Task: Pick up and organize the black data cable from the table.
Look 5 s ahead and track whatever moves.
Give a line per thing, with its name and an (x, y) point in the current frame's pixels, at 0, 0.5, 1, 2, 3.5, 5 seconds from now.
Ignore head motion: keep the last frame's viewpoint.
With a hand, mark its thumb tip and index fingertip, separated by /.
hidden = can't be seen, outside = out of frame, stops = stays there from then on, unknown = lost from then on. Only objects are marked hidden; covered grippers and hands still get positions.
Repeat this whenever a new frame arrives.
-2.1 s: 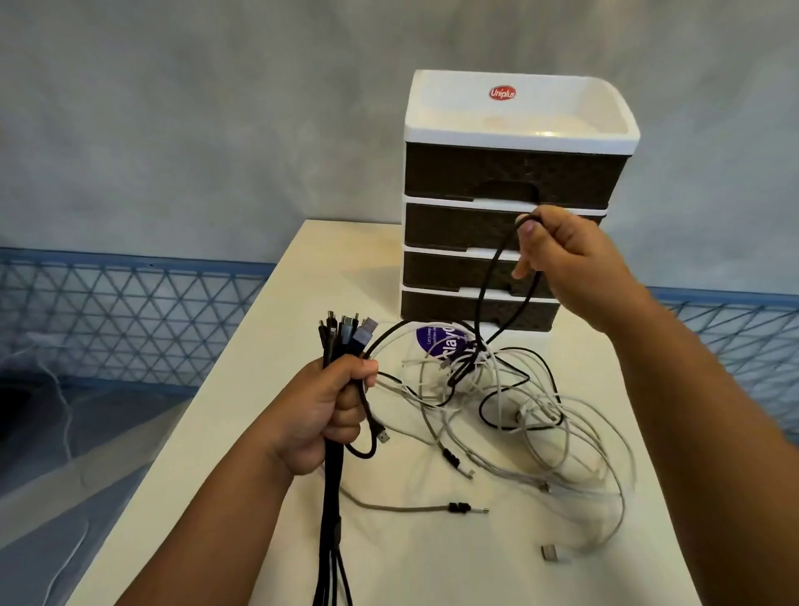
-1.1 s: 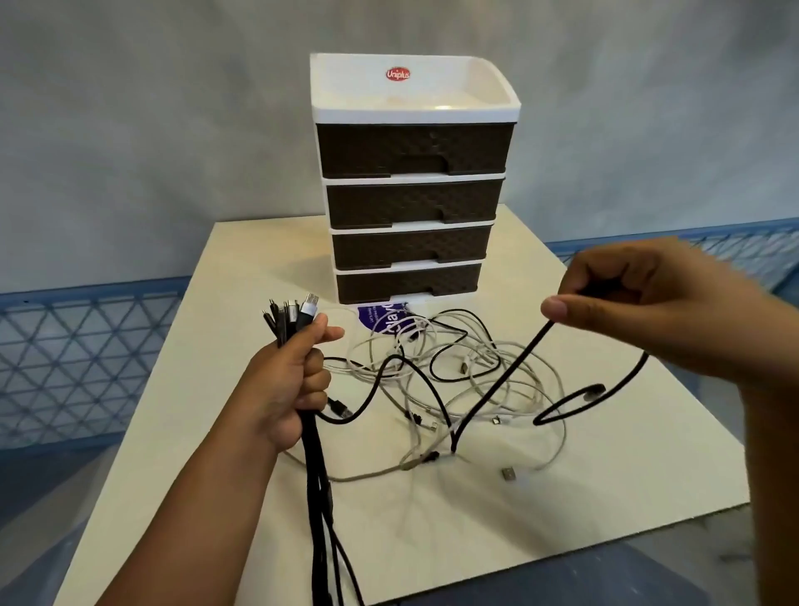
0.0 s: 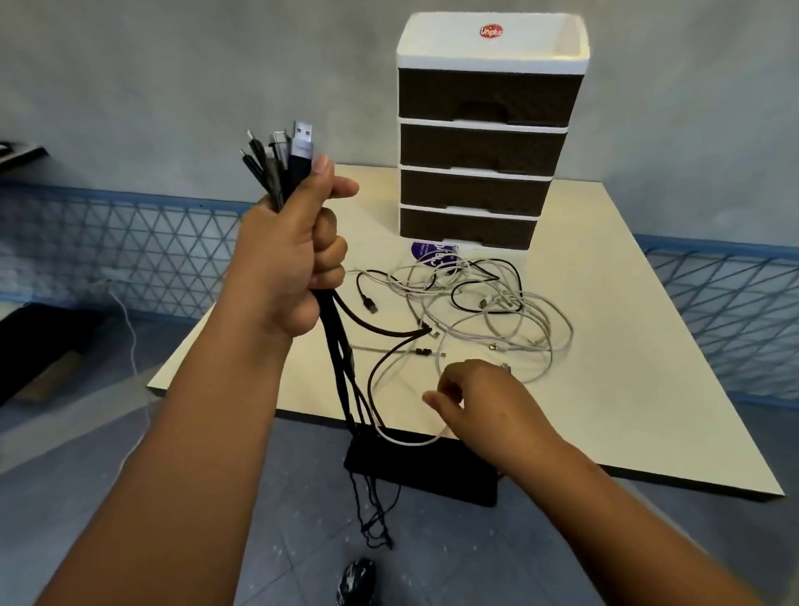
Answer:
bundle of black data cables: (332, 325) (311, 300) (353, 335) (296, 262) (398, 314) (321, 232)
thick black USB cable: (377, 406) (407, 360) (527, 219) (389, 175) hidden hidden
left hand: (325, 159)/(353, 190) (305, 130)/(331, 161) (431, 250)/(427, 258) (312, 125)/(332, 151) (444, 110)/(408, 172) (338, 149)/(310, 167)
right hand: (423, 386)/(436, 388) (398, 374)/(417, 388) (425, 149)/(434, 169) (458, 387)/(462, 386) (361, 344)/(369, 306) (357, 295)/(353, 293)

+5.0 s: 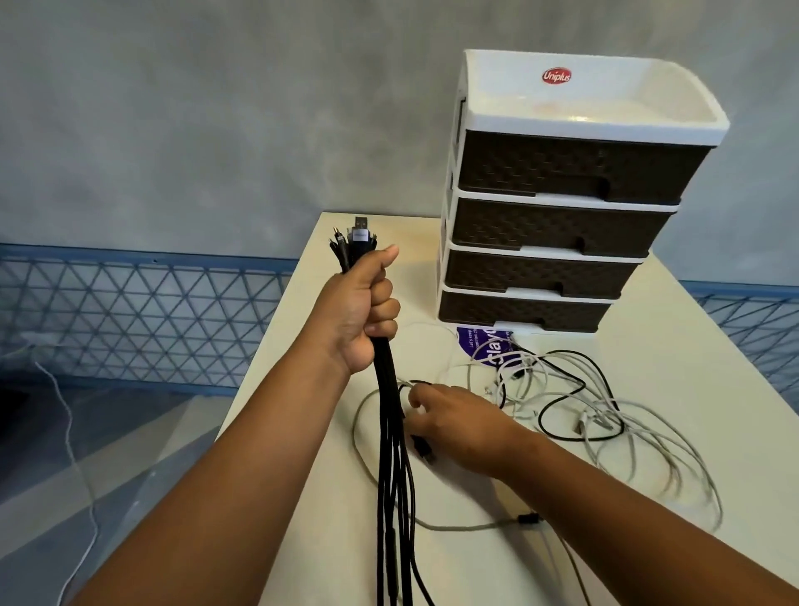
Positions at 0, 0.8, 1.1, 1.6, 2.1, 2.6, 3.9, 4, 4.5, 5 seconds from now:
bundle of black data cables: (387, 381) (402, 376) (406, 384) (395, 385) (418, 383) (431, 397) (420, 389) (421, 385) (414, 381) (432, 399)
thin black data cable: (556, 375) (458, 362) (544, 344) (489, 382) (508, 215) (493, 237) (433, 207) (440, 205) (480, 229) (489, 216)
tangle of white data cables: (568, 400) (568, 400) (568, 400) (568, 400) (551, 414) (516, 446) (515, 426) (513, 424) (502, 397) (503, 380)
left hand: (399, 250)/(367, 287) (421, 240)/(432, 281) (423, 257)/(429, 294) (359, 250)/(371, 291) (430, 250)/(445, 264) (448, 265)/(451, 293) (416, 244)/(405, 277) (416, 242)/(405, 276) (427, 260)/(442, 252) (475, 299)/(467, 315)
right hand: (418, 434)/(409, 429) (422, 278)/(420, 282) (412, 300)/(416, 311) (486, 387)/(484, 383) (491, 217)/(503, 239) (471, 355)/(470, 332) (487, 337)/(486, 331) (485, 339)/(487, 326) (481, 298)/(483, 307) (489, 253)/(483, 264)

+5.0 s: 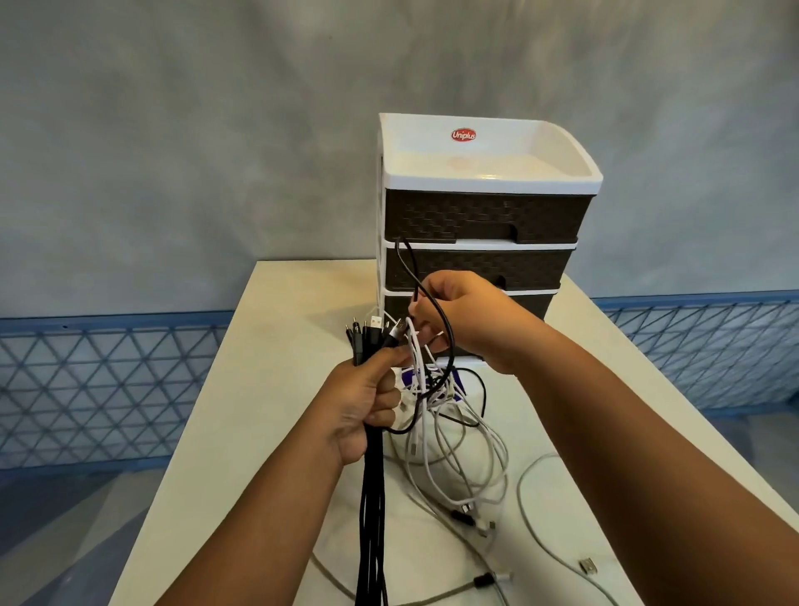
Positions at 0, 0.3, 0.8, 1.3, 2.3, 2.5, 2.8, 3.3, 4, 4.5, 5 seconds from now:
bundle of black data cables: (375, 456) (370, 455) (364, 463) (366, 475) (392, 465) (387, 464) (359, 456) (354, 448) (377, 407) (356, 412) (379, 433)
thin black data cable: (412, 269) (418, 300) (429, 260) (528, 197) (481, 275) (474, 277) (414, 267) (395, 244) (443, 191) (420, 250) (381, 238)
tangle of white data cables: (447, 419) (446, 424) (450, 415) (438, 380) (437, 467) (446, 463) (447, 453) (454, 458) (442, 469) (451, 409) (449, 418)
left hand: (408, 347)/(401, 365) (402, 341)/(397, 369) (366, 368)/(362, 380) (363, 384)/(363, 392) (402, 338)/(404, 369) (388, 336)/(389, 366) (338, 316)/(348, 348) (319, 291)/(333, 326) (353, 239)/(366, 275) (322, 263)/(340, 286) (422, 319)/(407, 320)
right hand: (416, 303)/(412, 313) (401, 333)/(403, 338) (414, 290)/(404, 288) (490, 198)/(485, 192) (418, 412)/(417, 396) (427, 407)/(434, 394) (456, 424)/(474, 413) (491, 433)/(471, 397) (414, 394)/(419, 393) (453, 319)/(457, 333) (426, 289)/(433, 307)

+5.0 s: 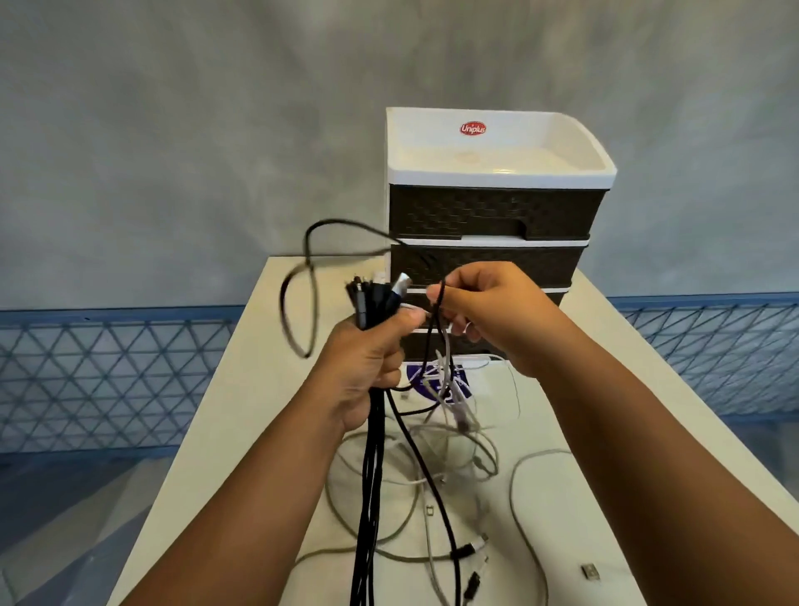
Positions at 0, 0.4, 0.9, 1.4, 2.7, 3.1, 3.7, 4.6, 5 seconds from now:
bundle of black data cables: (376, 431) (385, 435) (364, 433) (360, 433) outside outside hidden outside outside
thin black data cable: (381, 234) (378, 256) (384, 272) (383, 273) (627, 493) outside hidden outside hidden
tangle of white data cables: (447, 419) (446, 430) (440, 447) (444, 444) (470, 479) stops
left hand: (422, 317)/(407, 318) (409, 310)/(409, 314) (372, 306)/(380, 308) (364, 303)/(374, 310) (440, 560)/(461, 577) outside unknown
right hand: (427, 287)/(433, 305) (425, 306)/(418, 313) (442, 355)/(440, 366) (454, 345)/(439, 355) (678, 488)/(649, 538) outside outside outside outside

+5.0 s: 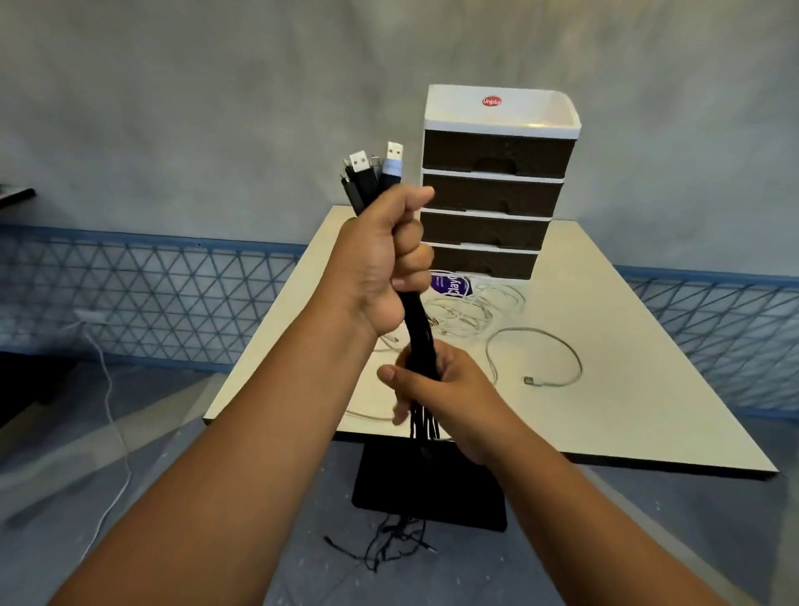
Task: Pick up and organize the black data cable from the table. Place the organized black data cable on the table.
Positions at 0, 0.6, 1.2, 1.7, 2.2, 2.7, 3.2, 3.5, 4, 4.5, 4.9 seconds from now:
bundle of black data cables: (421, 337) (451, 375) (472, 355) (406, 314) (407, 287) (463, 299) (491, 329) (464, 338) (418, 335) (370, 345) (370, 350)
tangle of white data cables: (459, 312) (459, 312) (459, 312) (454, 309) (458, 291) (448, 299) stops
left hand: (428, 200)/(396, 233) (398, 155)/(389, 221) (462, 177)/(446, 222) (422, 181)/(391, 207) (435, 183)/(405, 201) (462, 182)/(445, 201) (366, 186)/(353, 211) (297, 253)/(291, 270) (262, 309)/(263, 316) (228, 335)/(232, 341) (198, 329)/(185, 367)
right hand: (377, 376)/(396, 376) (433, 475)/(455, 483) (489, 412)/(476, 400) (415, 365)/(407, 341) (406, 322)/(412, 296) (448, 299)/(448, 329) (523, 386)/(554, 387) (534, 366)/(551, 377) (458, 339)/(472, 353) (396, 341)/(409, 354) (398, 348)/(410, 360)

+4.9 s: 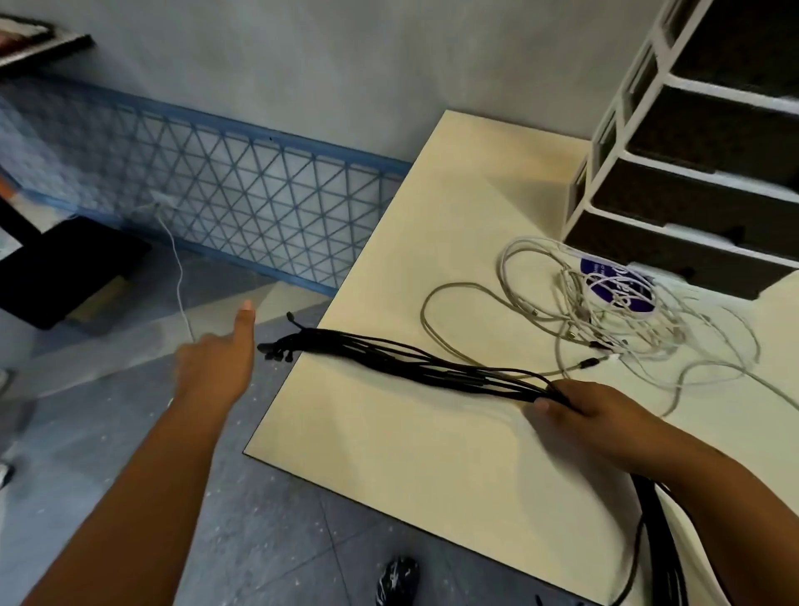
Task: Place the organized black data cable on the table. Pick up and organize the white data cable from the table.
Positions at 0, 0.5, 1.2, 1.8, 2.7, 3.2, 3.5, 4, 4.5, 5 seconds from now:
bundle of black data cables: (487, 384) (545, 395) (588, 431) (659, 462) (609, 419) (602, 422) (607, 427) (636, 441) (608, 434) (608, 434)
white USB cable: (712, 364) (712, 364) (712, 364) (712, 364) (712, 364) (712, 364) (712, 364) (712, 364) (717, 362) (773, 295)
left hand: (248, 304)/(232, 341) (527, 399)/(529, 389) (528, 402)/(523, 394) (525, 405)/(510, 390) (529, 402)/(506, 393) (530, 405)/(509, 403) (530, 415)/(508, 402) (549, 425)/(515, 391) (564, 396)/(540, 369) (578, 341)/(578, 332)
right hand: (535, 400)/(549, 420) (536, 401)/(541, 414) (769, 584)/outside outside outside outside outside outside outside/(795, 407) outside

